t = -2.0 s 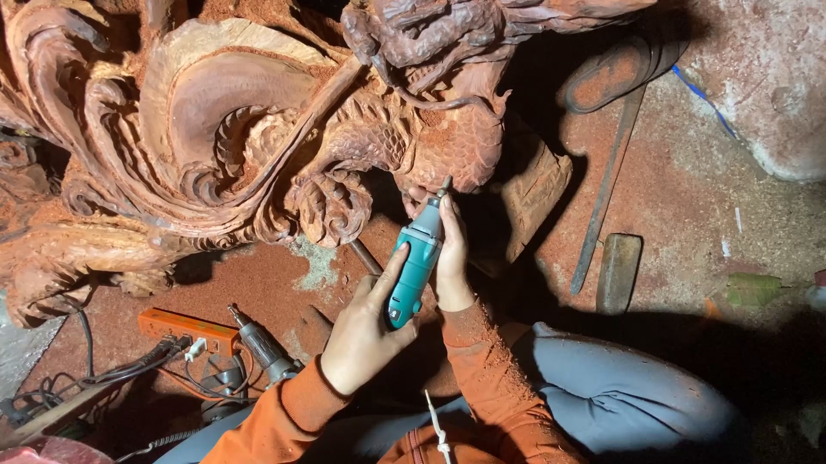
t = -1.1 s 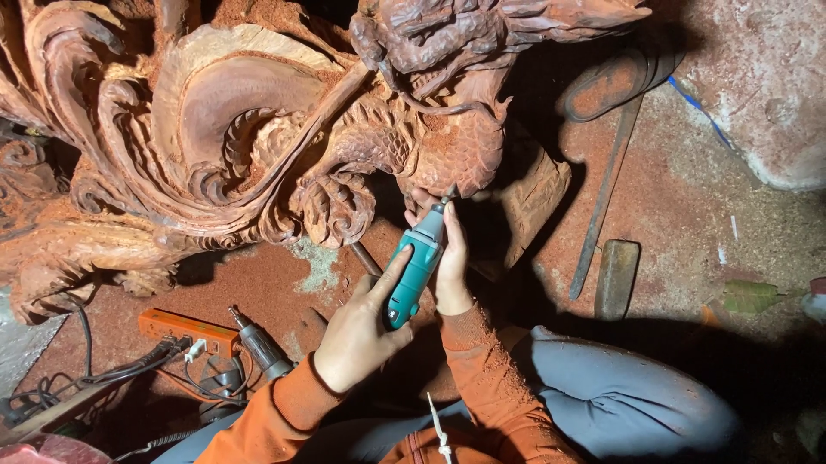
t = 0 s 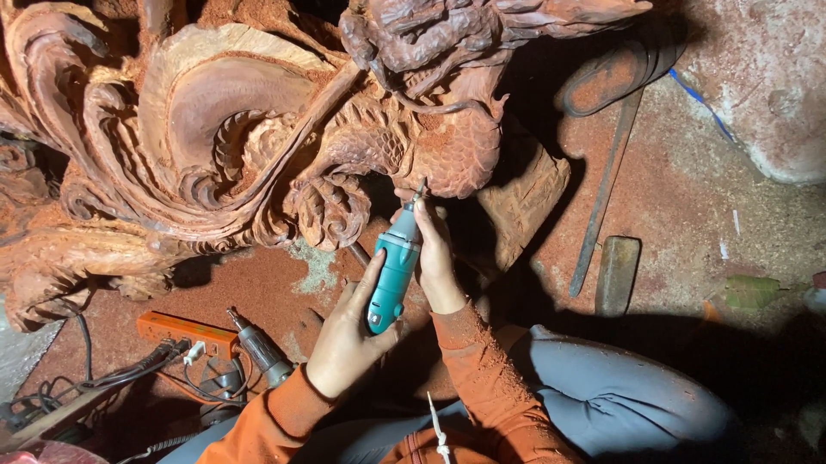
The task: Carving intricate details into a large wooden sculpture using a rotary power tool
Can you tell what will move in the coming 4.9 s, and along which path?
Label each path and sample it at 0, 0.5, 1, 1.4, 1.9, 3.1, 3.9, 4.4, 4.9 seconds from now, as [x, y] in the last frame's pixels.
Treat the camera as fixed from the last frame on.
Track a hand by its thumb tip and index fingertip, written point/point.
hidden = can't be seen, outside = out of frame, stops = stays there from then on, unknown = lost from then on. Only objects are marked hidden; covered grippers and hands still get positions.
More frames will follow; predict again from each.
left hand: [393, 332]/[381, 252] [393, 331]/[385, 248] [396, 331]/[388, 249] [393, 332]/[387, 247] [392, 333]/[391, 253] [392, 321]/[399, 242] [396, 326]/[399, 246] stops
right hand: [422, 203]/[396, 192] [429, 201]/[402, 191] [432, 200]/[403, 191] [432, 199]/[401, 190] [441, 209]/[419, 195] [454, 202]/[435, 200] [452, 202]/[438, 198] [451, 203]/[436, 202] [451, 212]/[431, 206]

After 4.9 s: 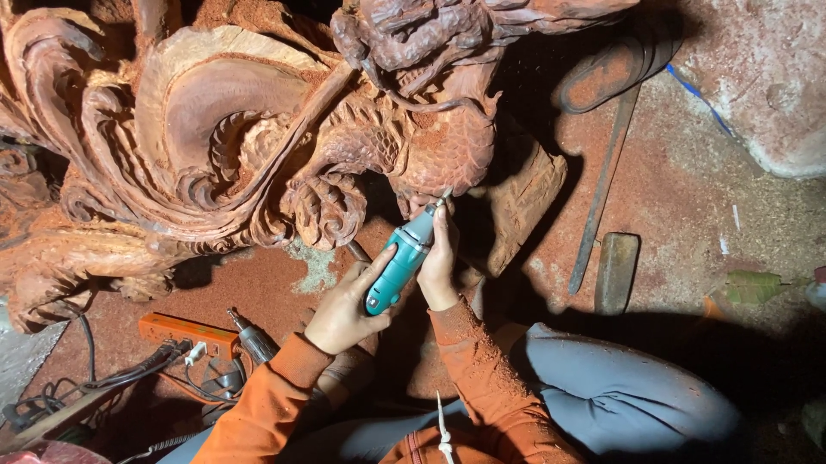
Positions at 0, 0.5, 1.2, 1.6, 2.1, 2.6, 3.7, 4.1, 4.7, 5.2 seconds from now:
teal rotary power tool: [400, 263] [401, 267] [404, 268] [407, 266] [406, 265] [410, 266] [418, 274] [435, 265] [415, 250] [412, 241]
left hand: [387, 317]/[391, 246] [392, 319]/[389, 251] [396, 321]/[391, 252] [407, 327]/[393, 247] [410, 322]/[393, 244] [411, 325]/[397, 248] [423, 341]/[400, 245] [440, 334]/[422, 235] [406, 318]/[410, 219] [397, 309]/[410, 208]
right hand: [446, 207]/[426, 202] [440, 208]/[419, 203] [443, 205]/[422, 203] [443, 198]/[428, 196] [441, 196]/[424, 203] [446, 195]/[427, 201] [441, 193]/[415, 191] [462, 184]/[434, 181] [459, 179]/[430, 177] [461, 173]/[424, 171]

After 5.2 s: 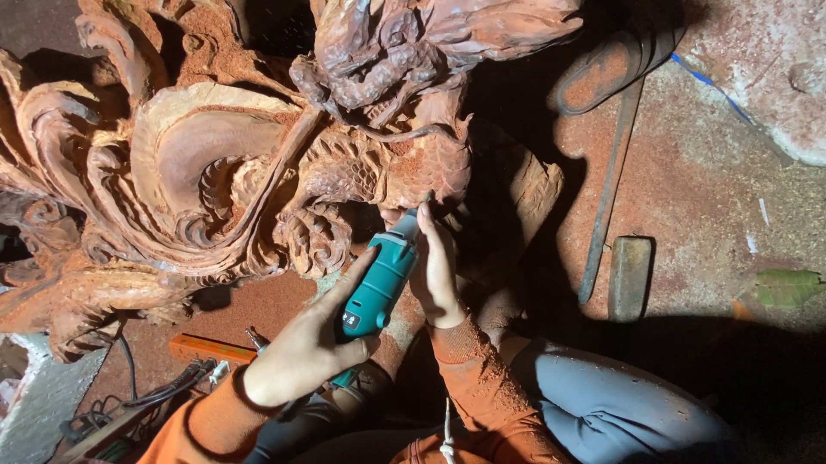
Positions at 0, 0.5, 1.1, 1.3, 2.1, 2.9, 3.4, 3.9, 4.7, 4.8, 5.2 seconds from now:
teal rotary power tool: [382, 281] [383, 281] [385, 281] [382, 292] [370, 308] [398, 300] [401, 299] [403, 302] [403, 306] [403, 306] [407, 298]
left hand: [365, 351]/[375, 252] [365, 353]/[376, 251] [376, 353]/[379, 249] [378, 365]/[372, 259] [378, 351]/[355, 286] [417, 332]/[388, 278] [424, 328]/[387, 278] [428, 333]/[391, 281] [427, 339]/[394, 286] [428, 338]/[391, 284] [435, 327]/[396, 277]
right hand: [428, 210]/[395, 209] [432, 210]/[394, 212] [432, 207]/[401, 209] [421, 213]/[384, 226] [389, 257]/[375, 253] [394, 252]/[386, 252] [397, 250]/[397, 254] [398, 249]/[391, 249] [402, 252]/[394, 245] [398, 254]/[394, 247] [397, 249]/[395, 254]

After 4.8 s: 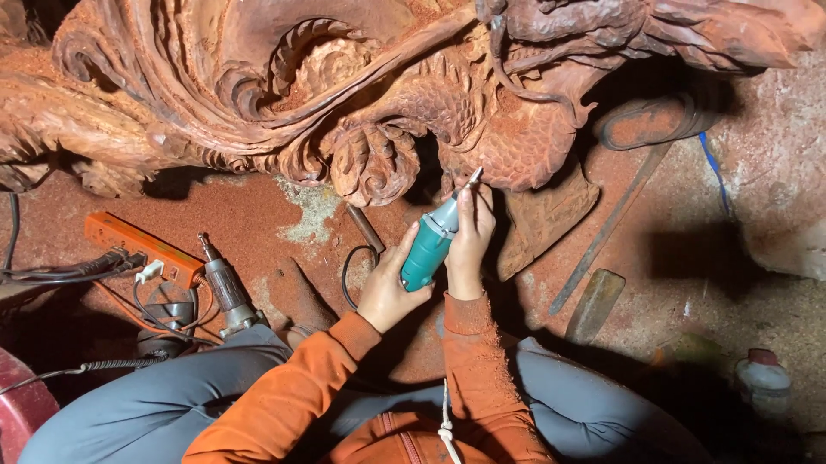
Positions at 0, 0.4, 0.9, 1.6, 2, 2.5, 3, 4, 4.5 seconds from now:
teal rotary power tool: [430, 247] [434, 241] [434, 242] [434, 243] [433, 243] [431, 239] [421, 230] stops
left hand: [433, 287]/[415, 222] [441, 279]/[421, 218] [439, 279]/[422, 219] [436, 283]/[421, 221] [436, 285]/[420, 219] [433, 284]/[418, 213] [416, 270]/[411, 209] [410, 278]/[407, 214] [410, 283]/[408, 214]

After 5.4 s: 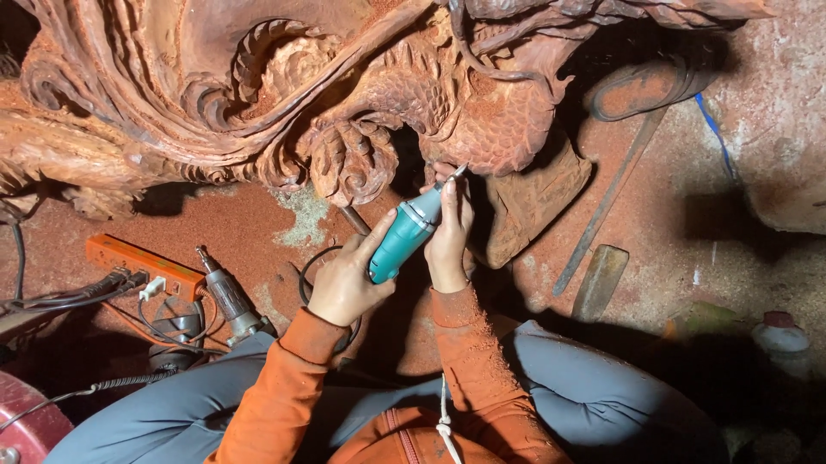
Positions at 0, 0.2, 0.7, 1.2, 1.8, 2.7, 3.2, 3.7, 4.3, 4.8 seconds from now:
teal rotary power tool: [404, 237] [401, 236] [402, 238] [409, 238] [408, 236] [406, 230] [402, 240] [365, 283] [347, 327] [317, 397]
left hand: [390, 286]/[388, 214] [392, 282]/[385, 214] [392, 286]/[386, 215] [409, 278]/[393, 215] [414, 276]/[391, 214] [408, 279]/[390, 203] [408, 286]/[386, 208] [377, 338]/[341, 254] [363, 385]/[319, 297] outside/[289, 383]
right hand: [449, 181]/[436, 167] [442, 178]/[428, 165] [442, 180]/[428, 162] [440, 179]/[433, 170] [432, 173]/[415, 171] [443, 162]/[428, 163] [432, 169]/[414, 176] [385, 206]/[371, 214] [366, 228]/[344, 248] [312, 269]/[288, 301]

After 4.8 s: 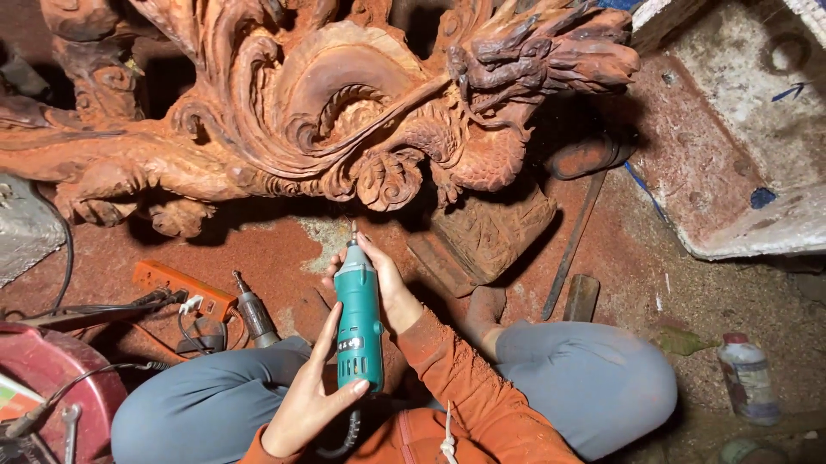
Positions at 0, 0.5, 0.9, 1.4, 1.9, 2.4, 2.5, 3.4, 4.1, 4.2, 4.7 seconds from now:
teal rotary power tool: [357, 321] [340, 348] [279, 387] [282, 380] [304, 286] [319, 262] [317, 261] [317, 255] [284, 253] stops
left hand: [369, 384]/[340, 304] [317, 454]/[308, 384] outside outside/[188, 450] [327, 314]/[301, 280] [343, 278]/[335, 265] [343, 276]/[338, 266] [343, 273]/[332, 260] [294, 286]/[281, 265] stops
right hand: [361, 235]/[341, 255] [312, 260]/[303, 282] [231, 301]/[217, 329] [247, 292]/[239, 317] [292, 226]/[294, 240] [284, 214]/[301, 224] [279, 214]/[296, 223] [288, 209]/[302, 220] [284, 206]/[284, 210] [283, 205]/[283, 208] [284, 209]/[282, 215]

